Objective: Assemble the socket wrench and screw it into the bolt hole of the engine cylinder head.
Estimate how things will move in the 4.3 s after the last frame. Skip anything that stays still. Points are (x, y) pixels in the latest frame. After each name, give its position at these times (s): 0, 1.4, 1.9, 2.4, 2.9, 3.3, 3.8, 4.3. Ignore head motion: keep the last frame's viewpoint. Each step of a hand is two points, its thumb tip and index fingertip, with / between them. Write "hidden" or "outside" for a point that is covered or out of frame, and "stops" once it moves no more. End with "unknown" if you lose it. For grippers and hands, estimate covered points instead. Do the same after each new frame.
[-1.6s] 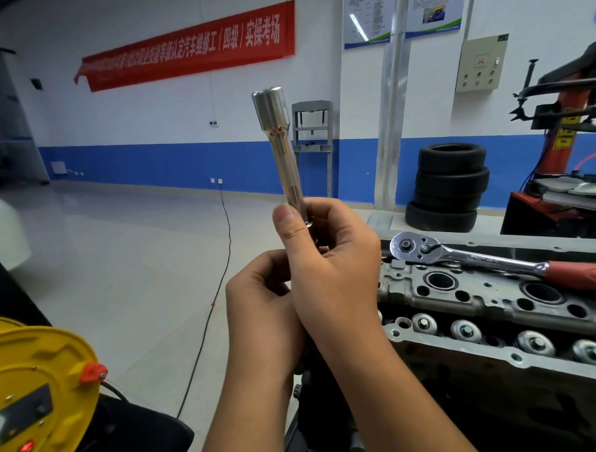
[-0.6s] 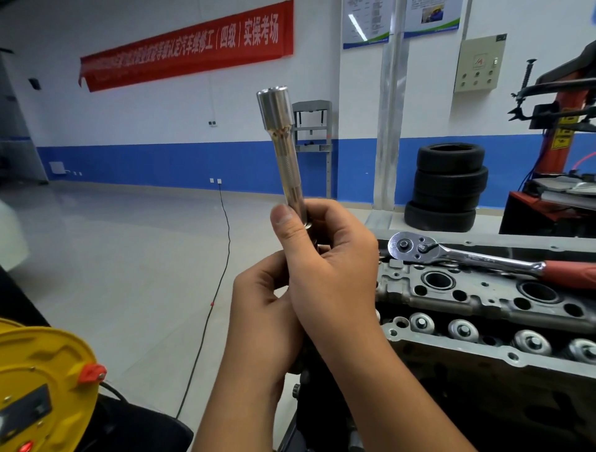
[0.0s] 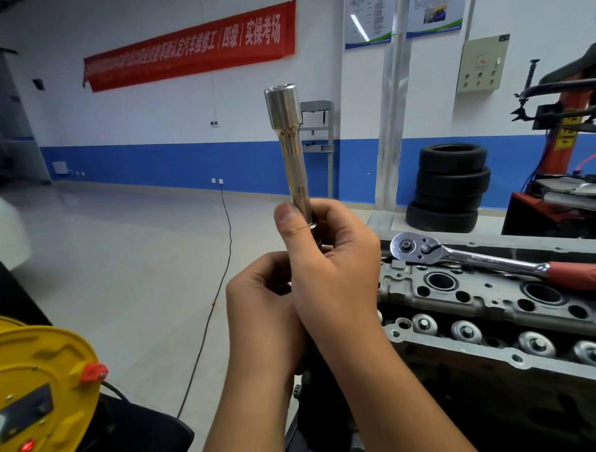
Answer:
chrome extension bar with bit socket: (299, 192) (298, 193) (288, 188) (288, 193) stops
left hand: (312, 272)/(325, 252) (313, 280)/(335, 264) (308, 274)/(322, 260) (306, 273)/(322, 258) (307, 270)/(320, 255) (309, 267)/(331, 252) (310, 268)/(328, 258) (310, 272)/(321, 254)
right hand: (280, 204)/(283, 226) (279, 207)/(281, 227) (285, 203)/(295, 215) (291, 209)/(290, 211) (287, 211)/(286, 208) (284, 213)/(287, 216) (291, 207)/(283, 213) (278, 209)/(289, 210)

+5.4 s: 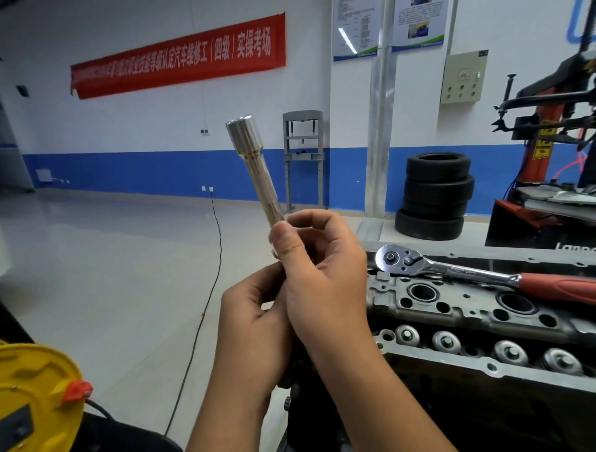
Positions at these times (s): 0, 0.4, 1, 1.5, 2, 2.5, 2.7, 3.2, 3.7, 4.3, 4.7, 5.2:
left hand: (298, 280)/(318, 268) (294, 284)/(311, 266) (295, 284)/(315, 274) (295, 286)/(313, 266) (297, 293)/(304, 273) (292, 295)/(311, 276) (291, 288)/(313, 281) (295, 289)/(312, 274) (292, 288)/(303, 270) (292, 293)/(308, 273) (294, 290)/(308, 268) (298, 292)/(317, 279)
right hand: (272, 227)/(282, 226) (269, 227)/(280, 232) (282, 220)/(278, 229) (272, 220)/(277, 227) (264, 225)/(275, 234) (259, 232)/(276, 232) (284, 220)/(278, 228) (282, 216)/(279, 227) (265, 222)/(269, 232) (267, 224)/(270, 231) (260, 228)/(272, 233) (262, 228)/(264, 236)

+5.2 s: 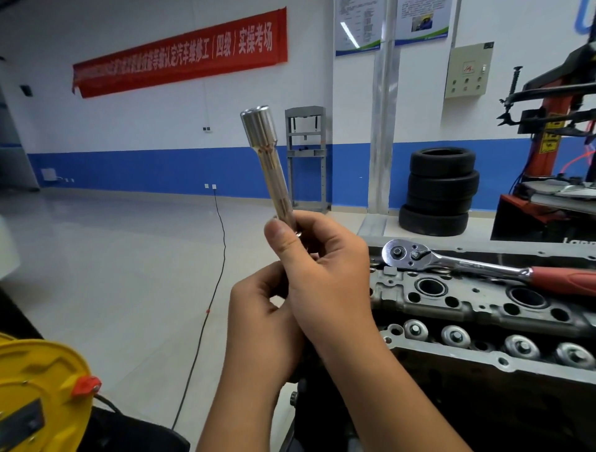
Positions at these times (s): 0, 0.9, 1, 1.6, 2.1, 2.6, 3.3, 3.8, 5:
chrome extension bar with bit socket: (284, 208) (301, 202) (297, 199) (285, 208) (283, 204) (287, 200) (280, 206) stops
left hand: (304, 287)/(324, 274) (302, 286)/(324, 281) (301, 287)/(318, 276) (305, 285)/(321, 268) (302, 280)/(322, 268) (301, 285)/(318, 272) (301, 280)/(321, 266) (309, 278)/(310, 264) (301, 288)/(316, 270)
right hand: (268, 223)/(271, 231) (283, 207)/(278, 228) (283, 206)/(276, 227) (263, 221)/(277, 224) (277, 216)/(286, 222) (284, 213)/(283, 219) (286, 213)/(278, 228) (274, 216)/(281, 226) (271, 218)/(285, 227)

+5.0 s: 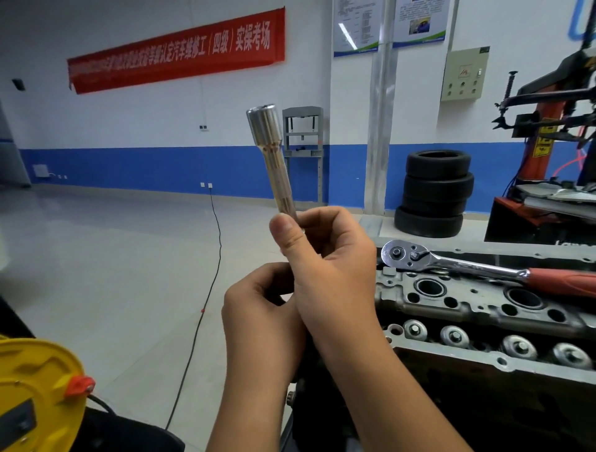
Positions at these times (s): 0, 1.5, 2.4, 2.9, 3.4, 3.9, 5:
chrome extension bar with bit socket: (285, 204) (284, 203) (287, 203) (282, 203) (282, 202) (300, 206) (283, 198)
left hand: (302, 288)/(317, 270) (300, 286)/(313, 267) (300, 288)/(323, 272) (300, 286)/(318, 271) (310, 279)/(313, 262) (299, 292)/(316, 272) (307, 284)/(321, 280)
right hand: (273, 217)/(287, 227) (273, 216)/(280, 225) (277, 217)/(277, 229) (287, 209)/(272, 229) (273, 218)/(286, 228) (274, 220)/(281, 238) (275, 207)/(277, 239)

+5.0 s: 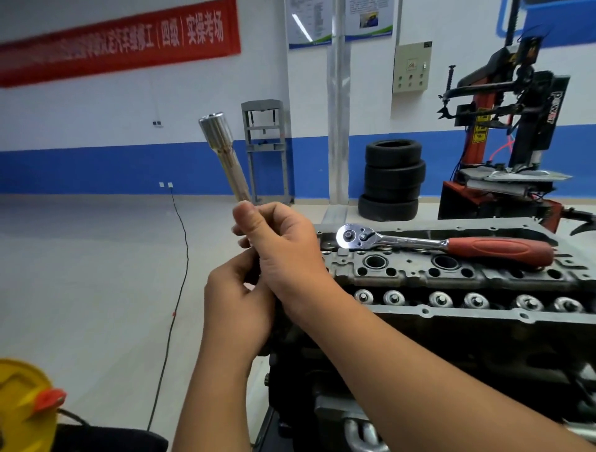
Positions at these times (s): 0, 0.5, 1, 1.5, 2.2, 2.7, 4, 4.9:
chrome extension bar with bit socket: (242, 193) (241, 195) (240, 188) (240, 186) (233, 176) (242, 195) (344, 81) outside
long dark cylinder head bolt: hidden hidden hidden hidden hidden hidden (304, 247) outside
left hand: (271, 269)/(283, 264) (262, 263)/(277, 259) (269, 265)/(272, 262) (265, 270)/(273, 264) (263, 280)/(274, 280) (220, 285)/(213, 263) (300, 255)/(316, 269) outside
right hand: (235, 202)/(239, 230) (244, 196)/(230, 233) (234, 198)/(236, 223) (230, 199)/(243, 222) (227, 184)/(233, 226) (204, 183)/(243, 216) (299, 69)/(305, 110) outside

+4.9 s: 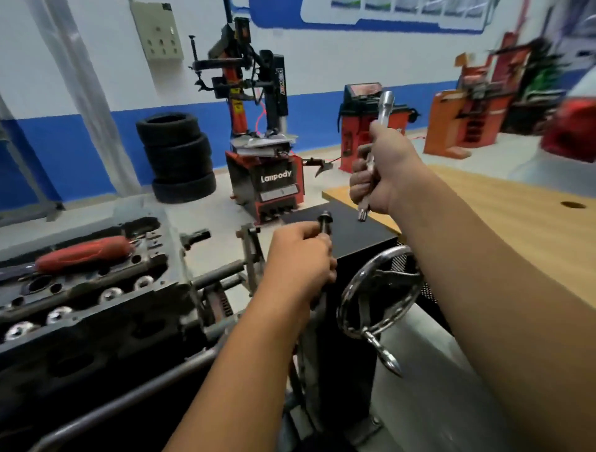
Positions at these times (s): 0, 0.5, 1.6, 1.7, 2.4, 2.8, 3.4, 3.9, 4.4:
chrome extension bar with bit socket: (372, 158) outside outside (583, 213) outside outside (62, 175) (117, 164) (109, 162)
red-handled ratchet wrench: (33, 267) hidden hidden hidden (97, 261) (113, 237) (261, 197) (264, 207) (256, 203)
long dark cylinder head bolt: (326, 231) (537, 248) hidden hidden hidden hidden hidden hidden hidden
left hand: (321, 244)/(336, 242) (525, 258)/(530, 248) outside (591, 228)/(586, 261) outside outside (83, 169)/(84, 179) (136, 172)/(130, 173) (133, 172)/(123, 171)
right hand: (368, 127)/(363, 151) outside outside (592, 172)/(570, 189) outside/(20, 256) (36, 228)/(73, 234) (194, 138)/(186, 106) (191, 144)/(184, 108) (176, 143)/(165, 108)

